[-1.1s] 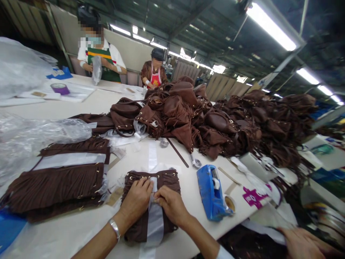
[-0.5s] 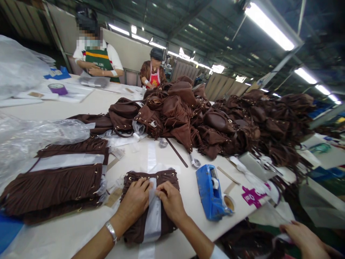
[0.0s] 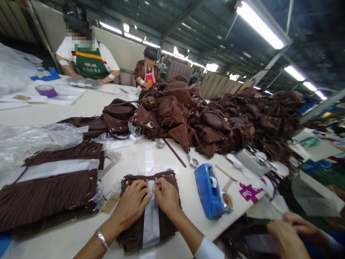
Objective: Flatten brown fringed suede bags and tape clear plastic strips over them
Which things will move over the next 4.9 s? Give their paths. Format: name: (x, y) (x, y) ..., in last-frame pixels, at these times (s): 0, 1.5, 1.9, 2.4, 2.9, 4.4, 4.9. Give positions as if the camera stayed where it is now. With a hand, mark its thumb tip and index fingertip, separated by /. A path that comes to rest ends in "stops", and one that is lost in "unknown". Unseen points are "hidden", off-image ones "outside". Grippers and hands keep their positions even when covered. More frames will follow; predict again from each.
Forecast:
clear plastic strip: (151, 214) (153, 195) (153, 197) (152, 197) (151, 201) stops
left hand: (149, 195)/(151, 193) (151, 196)/(155, 193) (152, 197)/(157, 192) (146, 200)/(152, 199) (145, 195)/(149, 190) (148, 211)/(155, 198) unknown
right hand: (156, 189)/(156, 185) (177, 169)/(175, 164) (162, 158)/(163, 154) (150, 211)/(149, 207) (149, 215)/(148, 214) (191, 217)/(181, 224) (232, 201)/(232, 206)

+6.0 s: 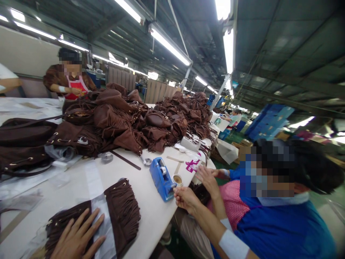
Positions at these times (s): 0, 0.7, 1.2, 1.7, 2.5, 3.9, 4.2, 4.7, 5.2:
brown fringed suede bag: (97, 224) (97, 224) (97, 224) (97, 224) (97, 224) (103, 232) (101, 231) (101, 226) (101, 226)
clear plastic strip: (103, 223) (103, 223) (103, 223) (103, 223) (103, 223) (103, 232) (100, 229) (101, 226) (101, 226)
piece of clear tape: (173, 190) (171, 205) (100, 256) outside outside hidden hidden hidden hidden
left hand: (98, 238)/(105, 217) (101, 238)/(104, 217) (99, 238)/(103, 218) (97, 239)/(102, 219) (99, 246)/(102, 220) unknown
right hand: (172, 189)/(175, 194) (167, 202)/(172, 205) (100, 254)/(102, 253) (103, 254)/(104, 258) outside (80, 208)/(97, 199) (80, 206)/(94, 204) (97, 187)/(98, 186) (111, 183)/(109, 175)

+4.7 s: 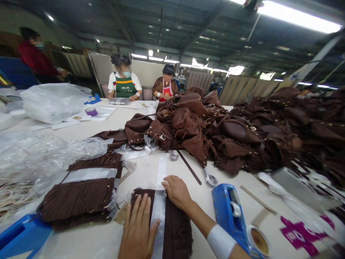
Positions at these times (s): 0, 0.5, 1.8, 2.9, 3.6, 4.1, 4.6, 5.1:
brown fringed suede bag: (160, 227) (160, 227) (160, 227) (160, 227) (160, 227) (156, 233) (158, 236) (156, 225)
clear plastic strip: (158, 223) (158, 223) (158, 223) (158, 223) (158, 223) (156, 233) (157, 237) (152, 224)
left hand: (156, 223)/(152, 202) (160, 210)/(152, 189) (159, 221)/(159, 200) (161, 222)/(160, 200) (167, 232)/(160, 200) outside outside (134, 250)/(139, 246)
right hand: (163, 186)/(163, 183) (173, 188)/(173, 178) (182, 251)/(182, 251) (191, 239)/(186, 236) (189, 222)/(188, 215) (155, 197)/(158, 190) (150, 201)/(160, 198) (155, 188)/(160, 193)

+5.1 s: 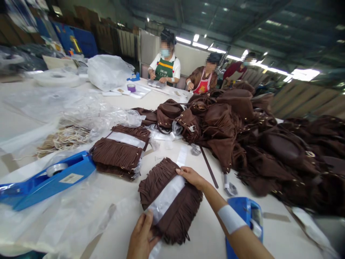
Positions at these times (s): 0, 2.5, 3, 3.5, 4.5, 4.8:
folded white sheet: hidden hidden hidden outside outside (198, 257)
left hand: (151, 209)/(152, 209) outside/(11, 87) unknown
right hand: (177, 170)/(179, 176) outside unknown

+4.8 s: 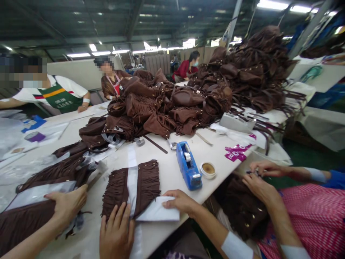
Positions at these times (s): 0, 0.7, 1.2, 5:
right hand: (162, 210)/(160, 205) (157, 208)/(156, 205) (155, 207)/(158, 205) unknown

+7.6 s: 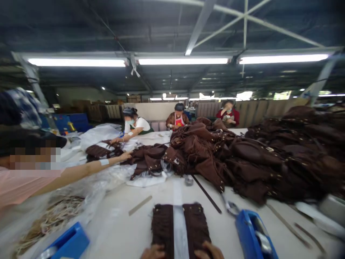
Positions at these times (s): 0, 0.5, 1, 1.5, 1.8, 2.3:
left hand: (159, 252)/(160, 235) outside/(162, 253) outside/(163, 253) outside/(173, 251) outside/(174, 249) outside/(175, 240)
right hand: (194, 252)/(187, 235) outside/(197, 249) outside/(197, 252) outside outside (192, 258)/(186, 244)

